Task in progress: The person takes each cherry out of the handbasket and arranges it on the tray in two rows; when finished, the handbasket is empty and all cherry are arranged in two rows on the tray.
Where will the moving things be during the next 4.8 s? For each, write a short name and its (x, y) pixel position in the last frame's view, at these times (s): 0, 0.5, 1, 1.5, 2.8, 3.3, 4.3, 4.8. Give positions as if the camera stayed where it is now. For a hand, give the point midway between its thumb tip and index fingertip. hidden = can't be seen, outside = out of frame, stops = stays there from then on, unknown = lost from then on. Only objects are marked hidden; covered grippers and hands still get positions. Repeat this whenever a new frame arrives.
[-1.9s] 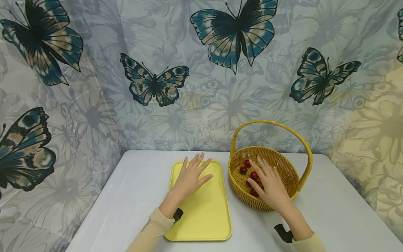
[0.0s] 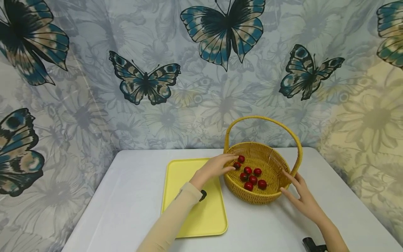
dark red cherry: (237, 166) (237, 166) (237, 166) (236, 166) (239, 168) (238, 166) (227, 174) (213, 176)
left hand: (243, 163) (245, 163) (247, 165) (244, 167) (246, 170) (245, 168) (234, 177) (220, 180)
right hand: (288, 181) (284, 182) (284, 182) (283, 181) (281, 183) stops

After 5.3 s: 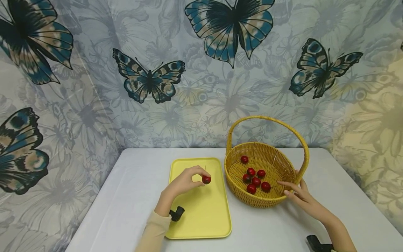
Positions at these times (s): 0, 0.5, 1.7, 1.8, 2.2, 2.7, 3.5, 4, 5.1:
dark red cherry: (207, 179) (195, 178) (185, 181) stops
left hand: (213, 182) (201, 180) (192, 182) (192, 182) (192, 181) (192, 181) (200, 177) (214, 179) (236, 172)

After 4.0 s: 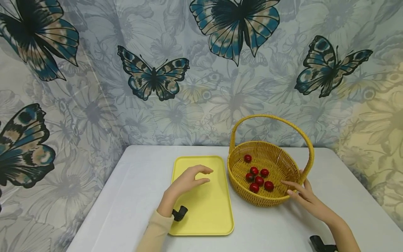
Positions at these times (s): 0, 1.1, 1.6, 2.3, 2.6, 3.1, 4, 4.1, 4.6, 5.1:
left hand: (216, 177) (239, 171) (246, 166) (253, 163) (254, 161) (256, 160) (258, 161) stops

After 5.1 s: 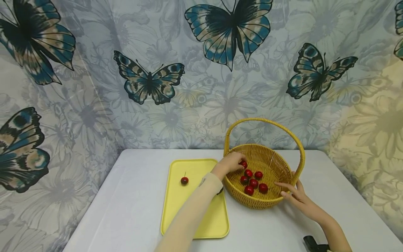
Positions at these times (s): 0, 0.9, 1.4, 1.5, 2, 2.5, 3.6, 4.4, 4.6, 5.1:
red cherry: (244, 165) (247, 164) (247, 169) (246, 170) (240, 172) (229, 173) (203, 176) (194, 178) stops
left hand: (252, 166) (256, 165) (255, 170) (255, 171) (248, 173) (236, 174) (209, 177) (201, 179) stops

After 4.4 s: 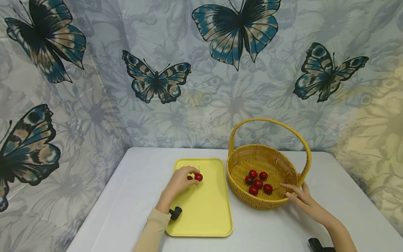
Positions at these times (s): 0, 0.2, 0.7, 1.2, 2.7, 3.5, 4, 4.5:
left hand: (205, 178) (204, 179) (203, 179) (203, 180) (207, 178) (226, 184) (238, 184) (250, 179)

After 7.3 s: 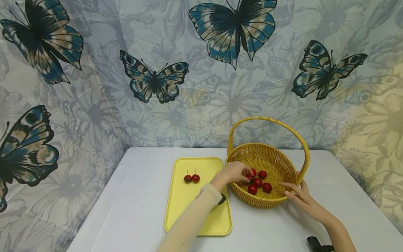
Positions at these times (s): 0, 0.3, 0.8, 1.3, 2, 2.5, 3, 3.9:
dark red cherry: (249, 178) (251, 177) (252, 173) (251, 173) (248, 178) (239, 177) (224, 173) (207, 175)
left hand: (257, 180) (259, 179) (260, 176) (259, 175) (255, 180) (246, 179) (232, 175) (214, 175)

